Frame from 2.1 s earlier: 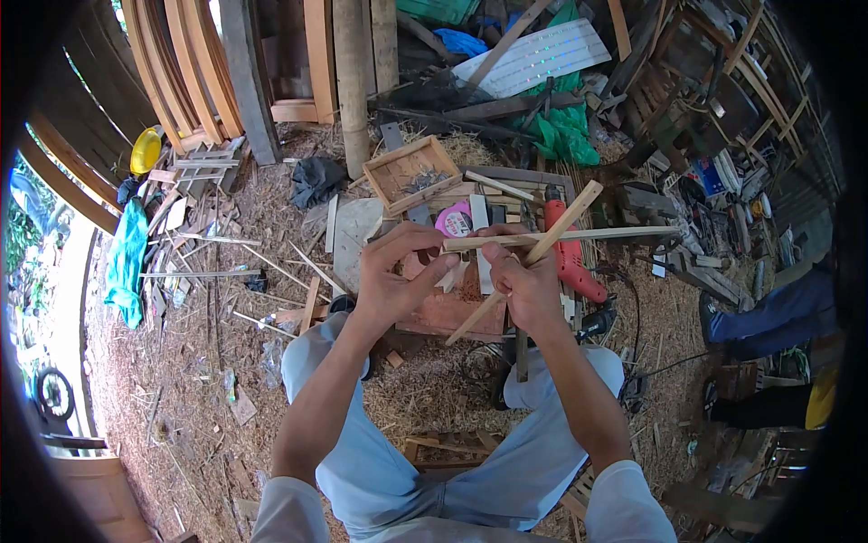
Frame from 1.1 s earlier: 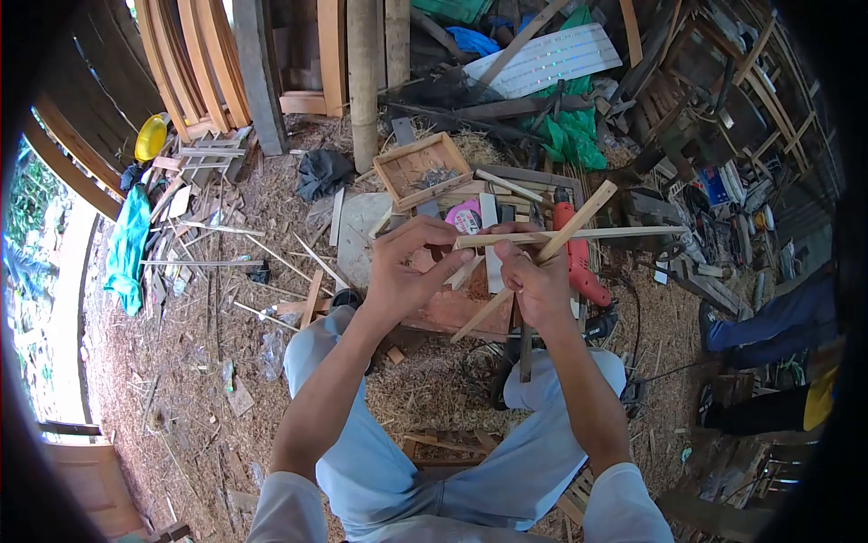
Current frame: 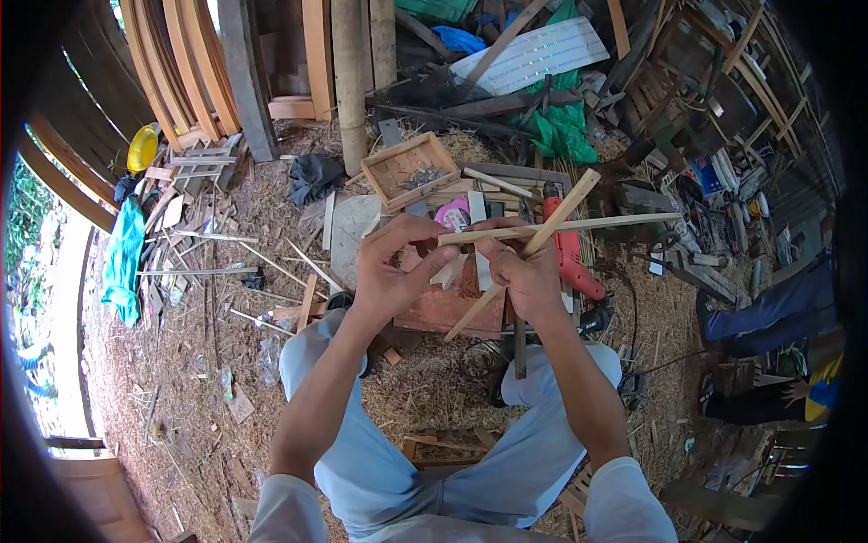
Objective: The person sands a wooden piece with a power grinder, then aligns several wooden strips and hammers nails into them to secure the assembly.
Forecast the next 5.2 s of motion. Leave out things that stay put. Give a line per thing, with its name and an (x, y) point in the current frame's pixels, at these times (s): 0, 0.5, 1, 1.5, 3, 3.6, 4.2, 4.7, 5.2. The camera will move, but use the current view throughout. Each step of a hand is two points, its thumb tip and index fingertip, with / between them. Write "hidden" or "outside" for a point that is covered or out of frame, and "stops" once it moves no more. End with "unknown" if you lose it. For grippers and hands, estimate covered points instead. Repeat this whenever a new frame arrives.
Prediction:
long thin wooden strip: (560, 225) (555, 224) (539, 223) (554, 232) (470, 208) (486, 159) (432, 159) (455, 223) (456, 247)
long thin wooden strip: (525, 254) (522, 253) (514, 261) (518, 257) (499, 260) (516, 262) (479, 229) (468, 239) (462, 251)
left hand: (446, 250)/(442, 227) (450, 248)/(446, 230) (452, 247)/(438, 236) (448, 241)/(426, 223) (447, 208)/(461, 183) (455, 181)/(450, 160) (433, 195)/(429, 170) (455, 246)/(448, 230) (445, 248)/(440, 225)
right hand: (479, 240)/(478, 226) (479, 238)/(476, 229) (485, 227)/(482, 237) (486, 227)/(490, 238) (473, 225)/(471, 243) (488, 240)/(472, 237) (484, 200)/(487, 187) (469, 190)/(479, 177) (464, 211)/(476, 195)

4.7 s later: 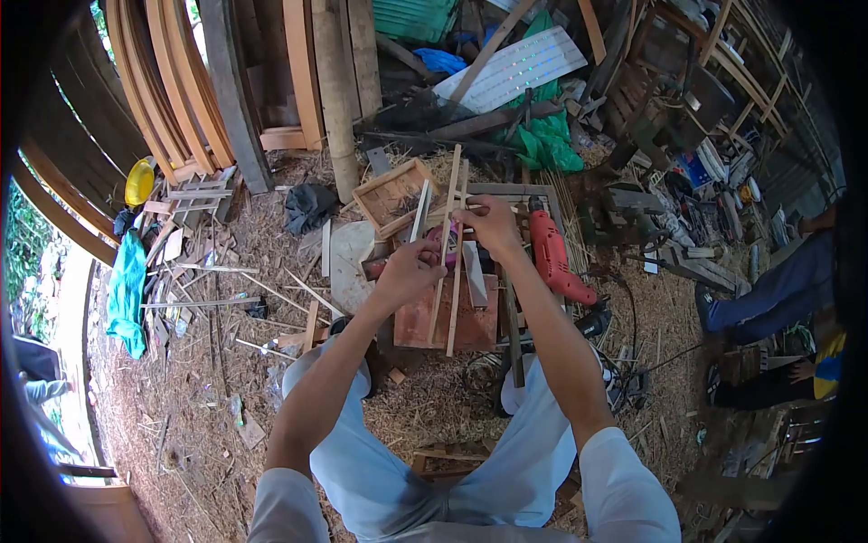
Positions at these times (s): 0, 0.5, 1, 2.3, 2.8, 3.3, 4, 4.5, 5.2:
long thin wooden strip: (445, 244) (447, 267) stops
short pale wooden slat: (416, 221) (416, 221) (412, 212) (390, 281) (413, 310) (422, 301) (451, 273) (445, 271) (373, 304)
short pale wooden slat: (423, 223) (423, 223) (419, 216) hidden hidden hidden (457, 279) (449, 278) (383, 305)
wooden-handled hammer: (513, 323) (513, 323) (513, 323) (513, 323) (513, 323) (513, 323) (513, 323) (530, 326) (507, 330)
left hand: (446, 266)/(438, 252) (437, 269)/(431, 248) (405, 245)/(393, 219) (399, 255)/(394, 238) (411, 272)/(403, 260) (430, 282)/(416, 261) (445, 273)/(451, 253) (454, 270)/(451, 249) (388, 245)/(410, 237)
right hand: (456, 211)/(465, 198) (453, 232)/(464, 216) (482, 234)/(484, 223) (512, 279)/(513, 272) (529, 285)/(530, 280) (505, 243)/(507, 240) (527, 288)/(531, 286) (510, 291)/(524, 272) (498, 281)/(496, 278)

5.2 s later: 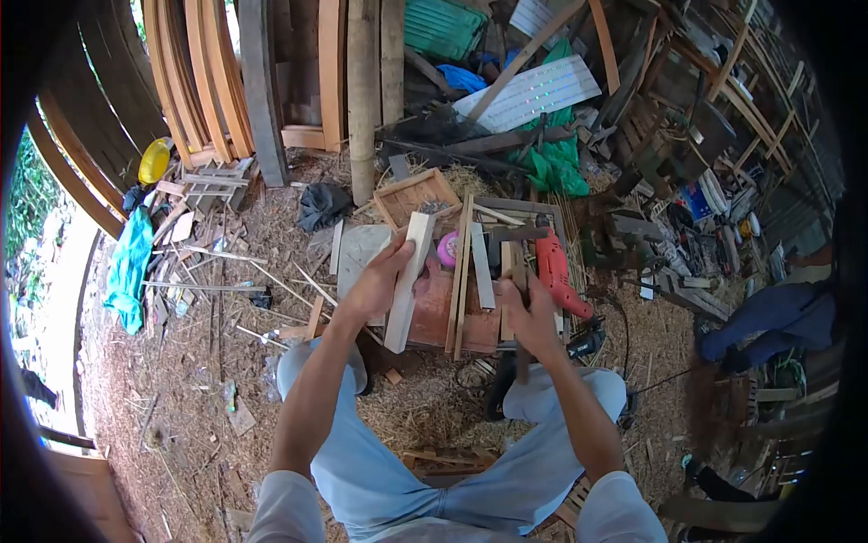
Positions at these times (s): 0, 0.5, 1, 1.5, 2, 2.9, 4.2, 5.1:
short pale wooden slat: (406, 281) (399, 291) (385, 299) (383, 299) (409, 293) (509, 246) (444, 241) (380, 219)
short pale wooden slat: (414, 284) hidden hidden hidden hidden hidden (484, 211) (443, 241)
wooden-handled hammer: (521, 310) (478, 312) (465, 313) (462, 315) (496, 310) (573, 297) (538, 320) (511, 326)
left hand: (413, 239)/(432, 235) (410, 296)/(413, 270) (407, 299)/(416, 271) (406, 296)/(417, 266) (441, 297)/(442, 269) (454, 234)/(453, 212) (457, 241)/(458, 233) (403, 197)/(402, 208)
right hand: (507, 283)/(504, 280) (467, 304)/(473, 296) (455, 311)/(465, 308) (454, 313)/(464, 309) (470, 284)/(477, 288) (565, 256)/(556, 263) (532, 256)/(510, 254) (500, 277)/(478, 283)

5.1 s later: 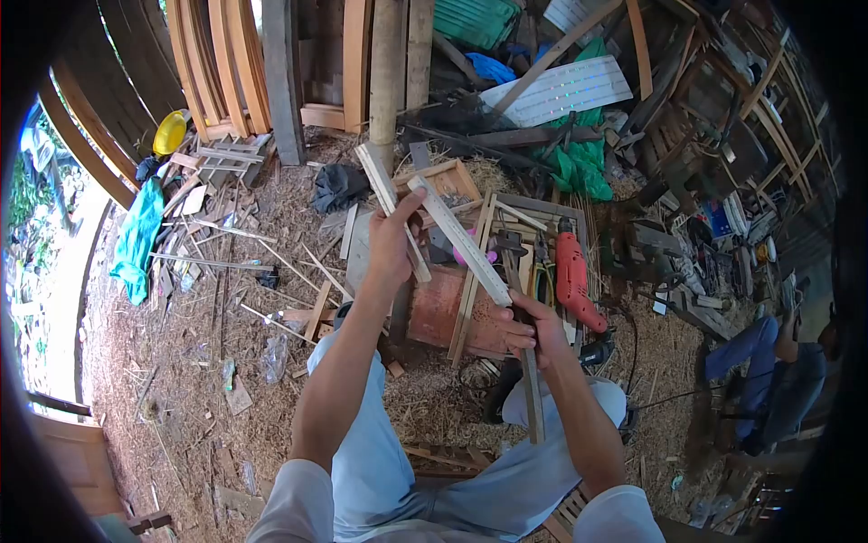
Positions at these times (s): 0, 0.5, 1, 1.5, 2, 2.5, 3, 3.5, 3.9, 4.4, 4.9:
long thin wooden strip: (469, 278) (469, 278) (469, 278) (469, 278) (469, 278) (469, 278) (469, 278) (469, 278) (469, 278) (469, 278) (473, 261)
short pale wooden slat: (393, 212) (436, 221) (458, 220) (452, 222) (459, 224) (469, 234) (450, 236) (433, 245) (506, 252) (498, 254) (498, 254)
short pale wooden slat: (460, 240) (489, 218) (502, 203) (500, 217) (481, 224) (487, 233) (486, 234) (504, 257) (530, 262) (524, 253) (522, 252)
wooden-handled hammer: (523, 339) (529, 340) (512, 331) (502, 331) (500, 319) (506, 327) (515, 326) (537, 334) (530, 335) (539, 327) hidden
left hand: (421, 190)/(418, 201) (429, 204)/(445, 204) (445, 215)/(449, 195) (449, 219)/(446, 193) (462, 243)/(447, 193) (482, 250)/(477, 210) (456, 230)/(458, 218) (441, 232)/(445, 228) (498, 249)/(509, 230) (480, 280)/(471, 259) (462, 258)/(453, 252)
right hand: (517, 285)/(493, 289) (529, 278)/(510, 280) (523, 267)/(496, 262) (497, 282)/(493, 288) (480, 293)/(483, 286) (486, 299)/(486, 291) (501, 281)/(500, 283) (523, 287)/(528, 293) (525, 261)/(520, 273) (525, 269)/(542, 257) (509, 279)/(524, 254)

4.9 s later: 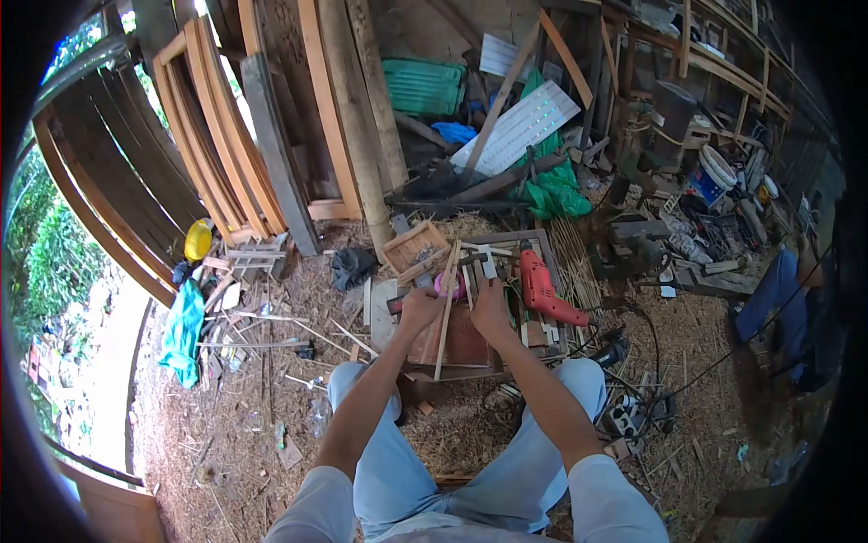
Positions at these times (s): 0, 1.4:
left hand: (439, 292)/(433, 290) (445, 315)/(442, 303)
right hand: (479, 299)/(485, 277) (454, 313)/(460, 313)

